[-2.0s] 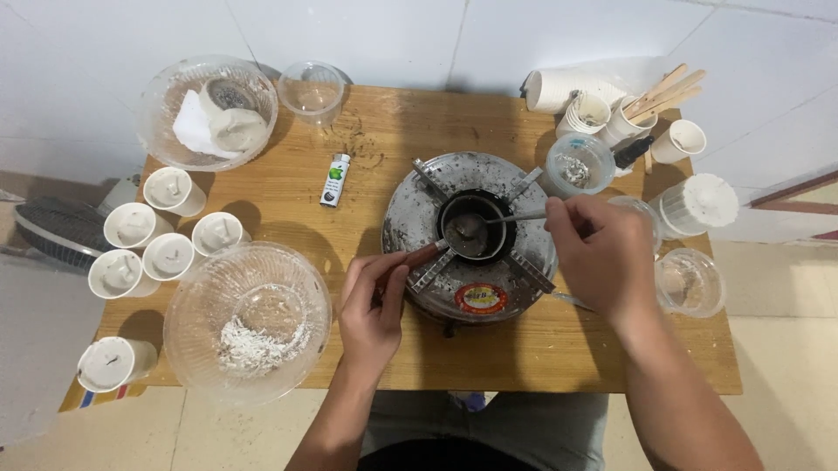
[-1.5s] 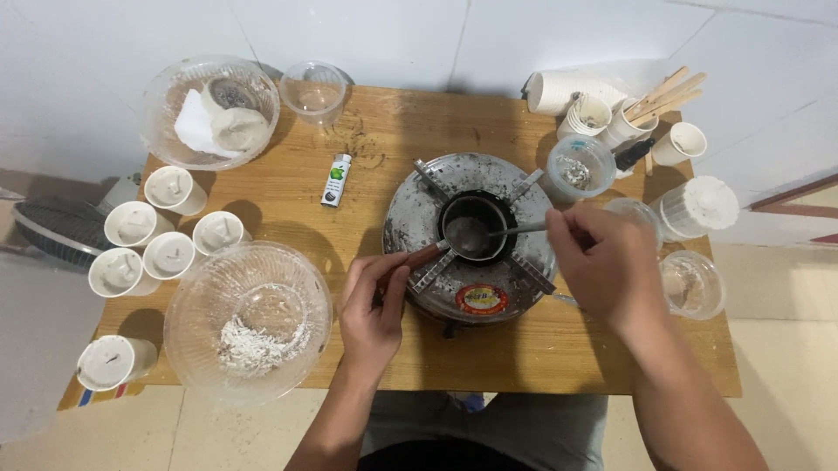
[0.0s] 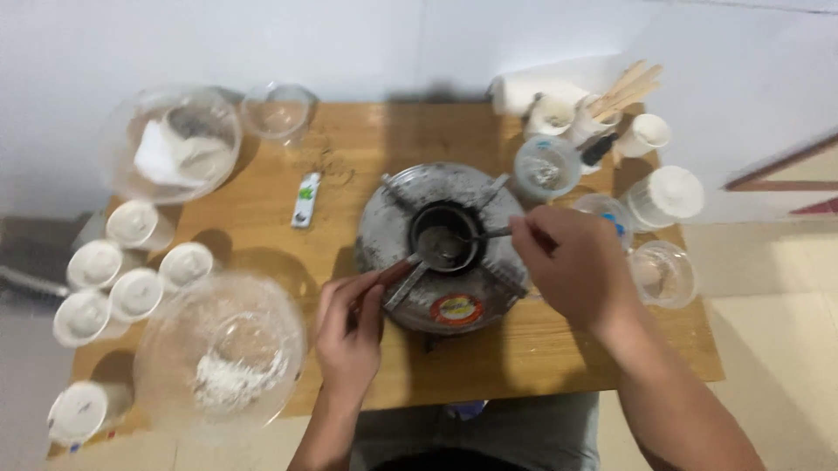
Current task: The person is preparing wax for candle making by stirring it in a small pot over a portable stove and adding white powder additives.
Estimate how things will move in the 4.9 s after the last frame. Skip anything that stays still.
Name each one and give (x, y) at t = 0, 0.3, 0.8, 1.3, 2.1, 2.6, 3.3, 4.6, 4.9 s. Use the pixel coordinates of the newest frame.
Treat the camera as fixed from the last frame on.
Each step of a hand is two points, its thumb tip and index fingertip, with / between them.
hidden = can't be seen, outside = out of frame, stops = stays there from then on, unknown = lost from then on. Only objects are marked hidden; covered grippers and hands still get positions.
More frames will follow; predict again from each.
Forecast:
long metal spoon: (484, 235) (491, 231) (479, 226) (468, 220) (466, 231) (465, 247) (475, 244) (433, 252) (443, 240)
small metal pot with wooden handle: (443, 241) (440, 242) (418, 241) (442, 234) (428, 239) stops
left hand: (375, 293)/(374, 275) (369, 295)/(371, 283) (385, 258)/(386, 248) (376, 288)/(375, 274) (368, 290)/(366, 277) (373, 292)/(367, 281) stops
right hand: (519, 220)/(549, 258) (513, 224)/(531, 246) (499, 245)/(505, 245) (497, 217)/(524, 243) (506, 225)/(535, 256) (495, 254)/(512, 265) (518, 253)/(517, 265) (455, 260)/(464, 271) (472, 244)/(483, 264)

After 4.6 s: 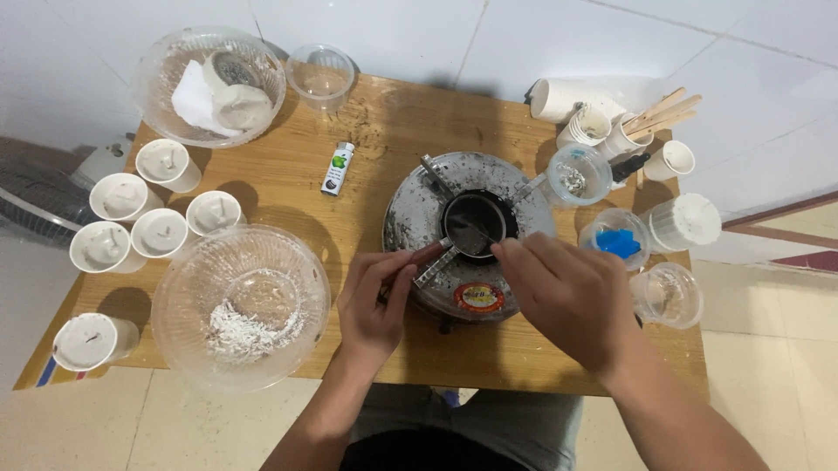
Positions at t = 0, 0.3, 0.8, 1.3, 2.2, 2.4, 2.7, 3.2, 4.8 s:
long metal spoon: (483, 235) (493, 225) (510, 231) (511, 224) (511, 220) (511, 221) (508, 223) (506, 234) (552, 212)
small metal pot with wooden handle: (474, 225) (475, 226) (476, 227) (479, 228) (479, 226) (480, 227) (479, 227) (480, 225) (449, 244)
left hand: (414, 262)/(411, 252) (415, 265)/(411, 252) (412, 265)/(410, 253) (415, 265)/(412, 255) (412, 263)/(412, 251) (414, 264)/(412, 253) (414, 264)/(412, 253) (413, 263)/(412, 251) (399, 274)/(407, 257)
right hand: (506, 246)/(511, 258) (522, 233)/(529, 255) (530, 242)/(543, 262) (548, 237)/(559, 251) (548, 239)/(556, 254) (546, 238)/(556, 252) (538, 238)/(549, 254) (538, 245)/(545, 258) (592, 253)/(592, 228)

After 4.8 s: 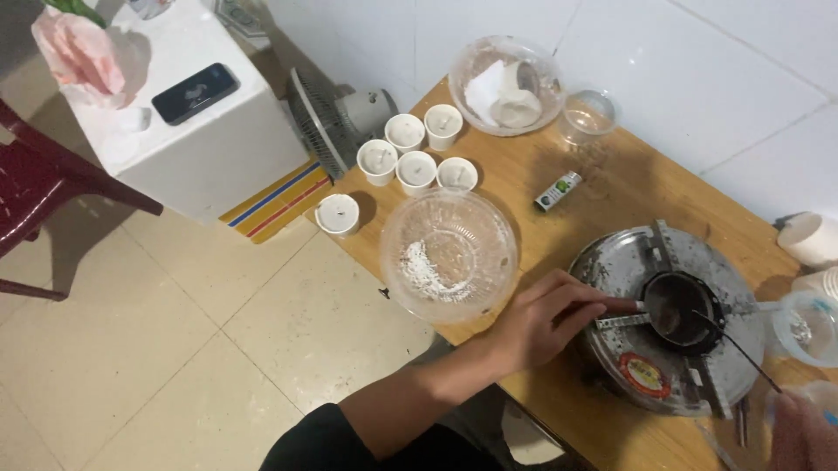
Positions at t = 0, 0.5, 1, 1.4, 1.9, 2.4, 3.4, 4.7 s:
long metal spoon: (736, 348) (768, 323) (820, 282) (657, 89) (607, 122) (583, 125) stops
small metal pot with wooden handle: (677, 309) (656, 304) (653, 309) (637, 298) (665, 309) (693, 318) (705, 325) (736, 269)
round metal portable stove: (665, 318) (665, 318) (665, 318) (665, 318) (665, 318) (665, 318) (672, 325) (687, 264)
left hand: (601, 307)/(624, 297) (597, 300)/(601, 292) (583, 310)/(600, 303) (582, 305)/(589, 300) (584, 307)/(589, 299) (609, 311)/(609, 303) (613, 313)/(621, 303) (651, 253)/(655, 244)

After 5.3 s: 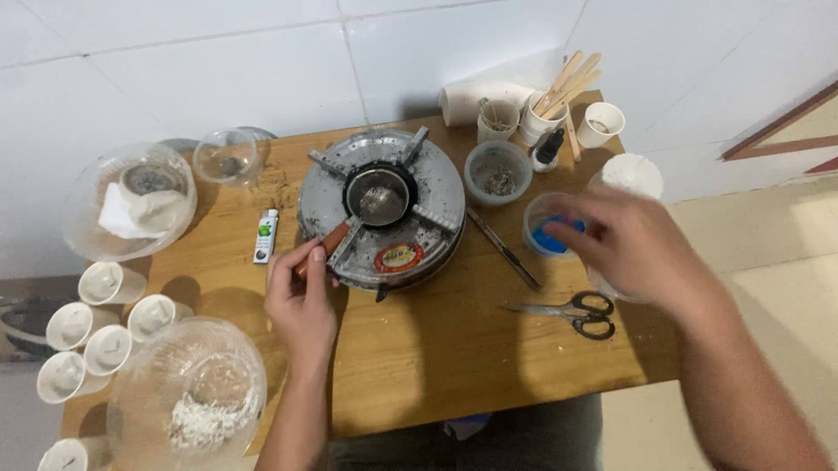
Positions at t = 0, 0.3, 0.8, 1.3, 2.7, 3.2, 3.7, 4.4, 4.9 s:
right hand: (552, 230)/(540, 206) (507, 202)/(505, 160) (529, 177)/(520, 150) (537, 182)/(531, 197) (503, 184)/(518, 181) (491, 167)/(493, 166) (535, 125)/(528, 129) (530, 122)/(521, 121) (372, 170)/(380, 175)

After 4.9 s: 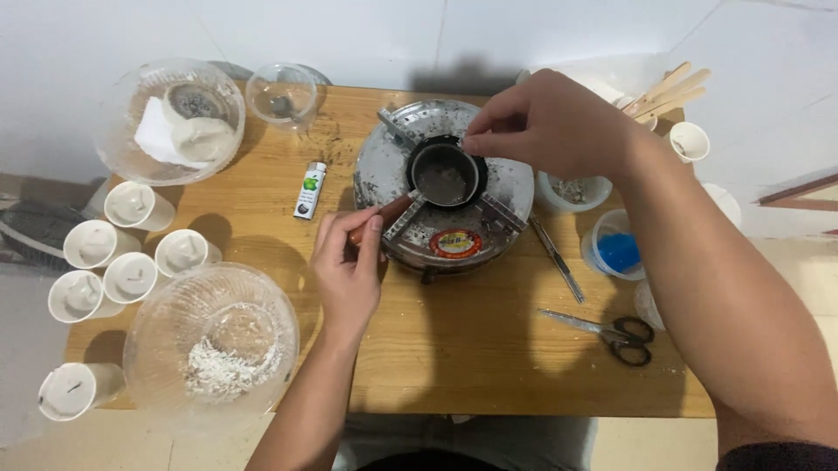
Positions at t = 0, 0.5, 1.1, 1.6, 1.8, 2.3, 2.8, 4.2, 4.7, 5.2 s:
small metal pot with wooden handle: (444, 175) (445, 175) (445, 177) (446, 176) (447, 176) (445, 175) (425, 187) (400, 196) (410, 190) (413, 190)
left hand: (375, 222)/(378, 210) (375, 222)/(378, 211) (374, 222)/(379, 211) (376, 222)/(379, 211) (377, 223)/(381, 212) (377, 222)/(380, 211) (375, 226)/(378, 216) (357, 229)/(360, 221) stops
right hand: (469, 146)/(471, 152) (471, 136)/(473, 137) (464, 122)/(463, 120) (480, 109)/(475, 104) (480, 128)/(471, 117) (474, 131)/(491, 133) (300, 355)/(291, 347) (206, 373)/(208, 370) (212, 364)/(206, 362) (213, 362)/(224, 359)

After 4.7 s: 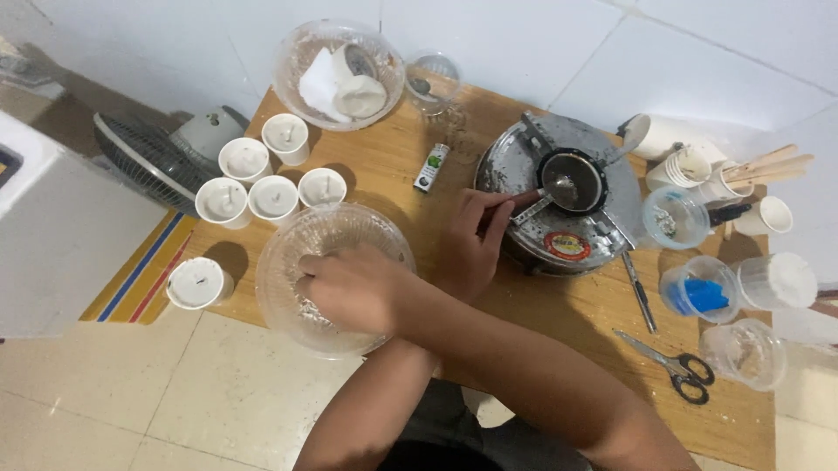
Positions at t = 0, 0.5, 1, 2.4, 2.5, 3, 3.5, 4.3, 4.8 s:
right hand: (330, 294)/(321, 292) (336, 292)/(341, 293) (414, 225)/(403, 236) (622, 148)/(622, 150) (624, 147)/(623, 149) (640, 141)/(634, 152) (642, 144)/(633, 154) (620, 149)/(621, 146) (801, 266)/(800, 235)

